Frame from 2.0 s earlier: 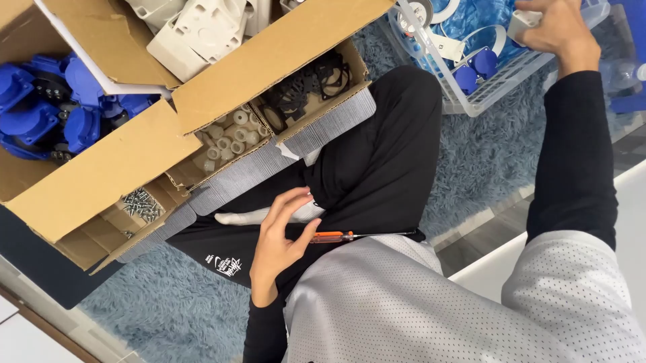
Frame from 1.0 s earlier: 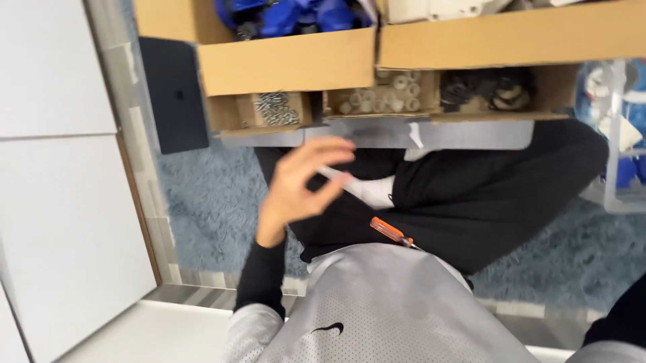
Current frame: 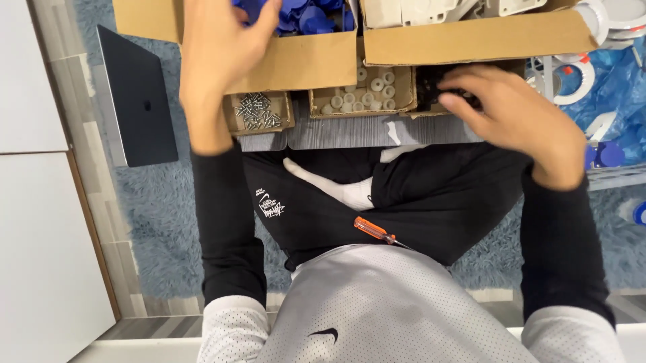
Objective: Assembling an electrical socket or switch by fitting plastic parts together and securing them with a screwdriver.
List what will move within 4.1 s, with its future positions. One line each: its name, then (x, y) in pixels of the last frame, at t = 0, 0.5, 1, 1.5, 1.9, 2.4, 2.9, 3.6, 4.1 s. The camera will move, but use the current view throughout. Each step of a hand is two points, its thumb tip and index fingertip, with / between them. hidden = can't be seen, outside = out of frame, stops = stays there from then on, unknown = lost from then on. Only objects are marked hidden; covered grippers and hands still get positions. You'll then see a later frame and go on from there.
blue lidded socket insert: hidden (337, 149) (352, 137) (351, 129) (351, 129) (353, 129) (351, 130) (353, 134) (353, 136)
black rubber gasket: hidden hidden hidden (370, 156) (357, 144) (354, 133) (352, 132) (354, 135) (354, 138)
right hand: (445, 101)/(444, 85) (438, 79)/(441, 68) (471, 77)/(467, 80) (384, 151)/(386, 149) (371, 144)/(371, 139) (368, 137)/(366, 134) (364, 134)/(363, 132) (370, 141)/(367, 144) (372, 144)/(365, 145)

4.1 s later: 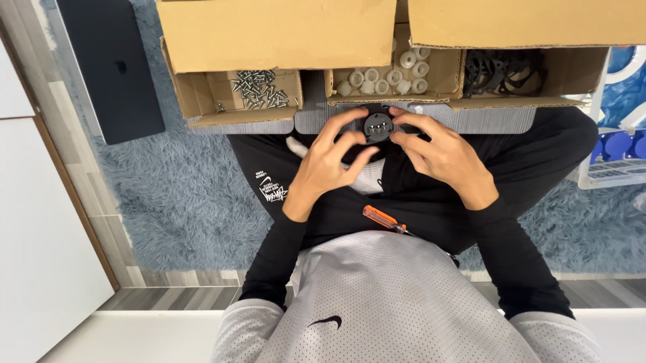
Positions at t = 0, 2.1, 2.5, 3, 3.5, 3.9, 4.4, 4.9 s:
blue lidded socket insert: (378, 126) (342, 162) (332, 159) (382, 165) (386, 168) (381, 171) (373, 172) (346, 164)
black rubber gasket: (378, 127) (345, 160) (335, 159) hidden hidden hidden hidden hidden
white socket housing: hidden outside (399, 153) (393, 150) (386, 151) (378, 151) (371, 149) (353, 142)
left hand: (374, 147)/(365, 141) (356, 176)/(339, 138) (347, 177)/(322, 126) (390, 180)/(389, 148) (400, 203)/(390, 137) (393, 189)/(374, 129) (383, 184)/(358, 126) (353, 176)/(344, 131)
right hand: (398, 135)/(390, 136) outside (391, 177)/(415, 137) (378, 178)/(396, 126) (376, 190)/(396, 133) (378, 184)/(392, 141) (378, 198)/(381, 143) (407, 80)/(419, 84)

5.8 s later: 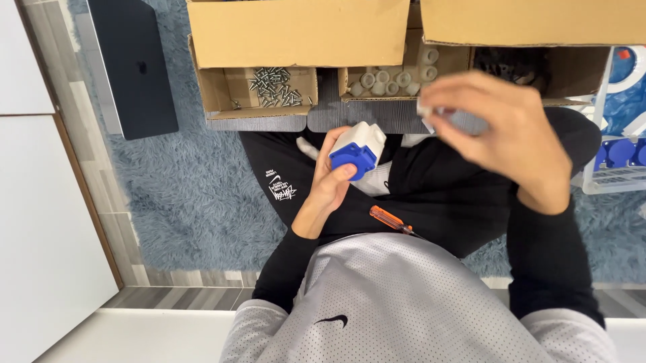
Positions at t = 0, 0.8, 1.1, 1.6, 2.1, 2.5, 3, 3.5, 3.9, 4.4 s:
blue lidded socket insert: (352, 160) (371, 172) (375, 177) (392, 189) (382, 156) (386, 133) (378, 123) stops
white socket housing: (363, 141) (369, 150) (374, 157) (385, 170) (374, 135) (373, 120) stops
small white cable grommet: (424, 107) (400, 156) (400, 159) hidden hidden hidden hidden hidden hidden hidden
orange-handled screwdriver: (407, 228) (407, 228) (407, 228) (407, 228) (407, 228) (393, 224) (480, 198) (333, 88) (319, 94) (424, 117)
small metal screw: hidden hidden hidden hidden hidden hidden hidden hidden (247, 98) (280, 119)
left hand: (354, 167)/(353, 133) (379, 185)/(370, 138) (384, 191)/(374, 141) (399, 195)/(392, 147) (390, 169)/(364, 117) (394, 141)/(361, 104) (381, 131)/(354, 104) (379, 138)/(349, 104) (383, 153)/(345, 103) (323, 156)/(311, 136)
right hand: (425, 118)/(421, 109) (401, 158)/(401, 152) (398, 164)/(400, 155) (410, 146)/(403, 165) (378, 200)/(385, 198) (374, 226)/(379, 215) (538, 186)/(477, 190) (359, 106)/(385, 57) (345, 109)/(367, 70) (514, 141)/(521, 97)

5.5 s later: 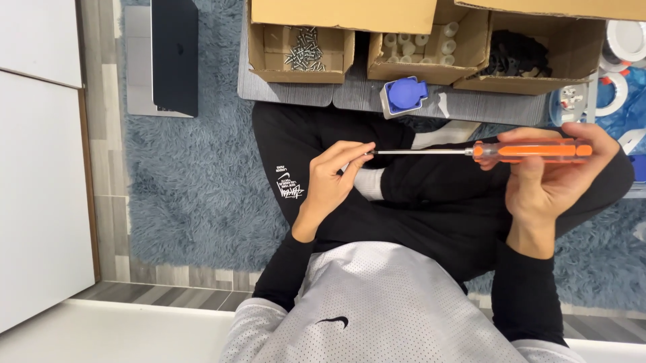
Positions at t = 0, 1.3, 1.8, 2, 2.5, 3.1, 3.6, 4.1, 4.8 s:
orange-handled screwdriver: (482, 152) (532, 36) (489, 51) (492, 48) (503, 47) (494, 49) (489, 48) (502, 46) (500, 46)
small metal screw: (371, 152) (445, 89) (432, 93) (431, 95) (442, 95) (435, 97) (435, 97) stops
left hand: (367, 155)/(373, 146) (402, 113)/(401, 84) stops
right hand: (528, 152)/(564, 133) (517, 26)/outside (469, 46)/(510, 29) (448, 48)/(525, 20) (488, 55)/(500, 30) (461, 58)/(517, 30) (460, 36)/(501, 27) (498, 46)/(503, 36) unknown

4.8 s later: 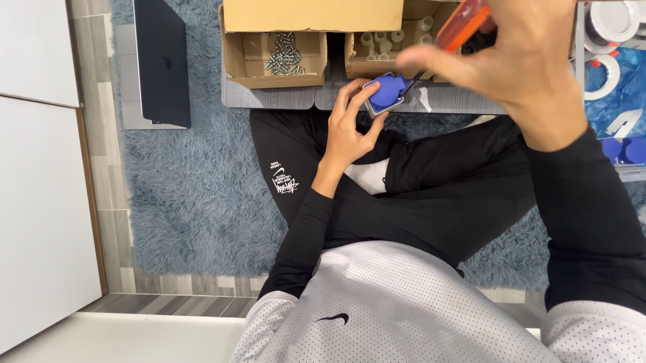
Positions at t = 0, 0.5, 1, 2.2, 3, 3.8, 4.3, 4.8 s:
blue lidded socket insert: (386, 92) (387, 91) (386, 92) (386, 91) (387, 93) (386, 91) (372, 98) (371, 90)
white socket housing: (384, 99) (384, 98) (384, 99) (384, 98) (384, 100) (381, 99) (373, 98) (365, 97)
orange-handled screwdriver: (440, 46) (440, 46) (435, 53) (429, 57) (432, 61) (402, 26) (330, 33) (362, 27)
left hand: (384, 111)/(376, 86) (384, 111)/(376, 86) (385, 111)/(377, 86) (385, 111)/(378, 86) (386, 112)/(377, 87) (390, 112)/(377, 87) (395, 109)/(376, 89) (379, 113)/(358, 90)

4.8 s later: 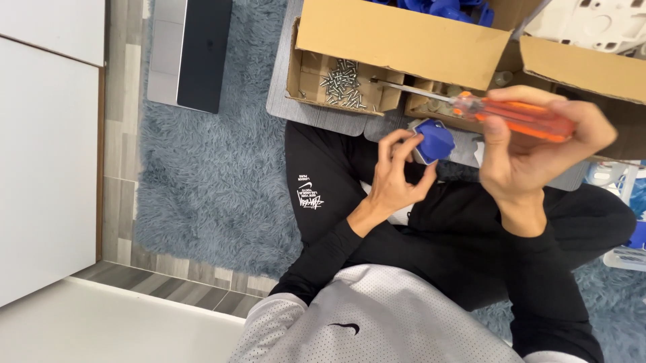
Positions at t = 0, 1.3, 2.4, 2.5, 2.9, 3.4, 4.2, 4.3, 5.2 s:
white socket housing: (423, 143) (428, 147) (428, 147) (428, 147) (428, 147) (436, 149) stops
orange-handled screwdriver: (470, 105) (564, 198) (560, 208) (563, 207) (607, 185) (600, 133) (552, 115) (564, 120) (565, 124)
small metal screw: (373, 81) (419, 175) (422, 184) (424, 186) (472, 186) (506, 155) (485, 149) (500, 155) (501, 155)
left hand: (433, 162)/(420, 137) (417, 178)/(421, 170) (418, 185)/(423, 180) (421, 187)/(427, 182) (435, 171)/(435, 153) (446, 162)/(431, 131) stops
right hand: (495, 111)/(552, 106) (637, 209)/outside (610, 223)/outside (609, 217)/outside outside (602, 117)/outside (506, 114)/(596, 76) (548, 124)/(617, 58) (574, 134)/(613, 60)

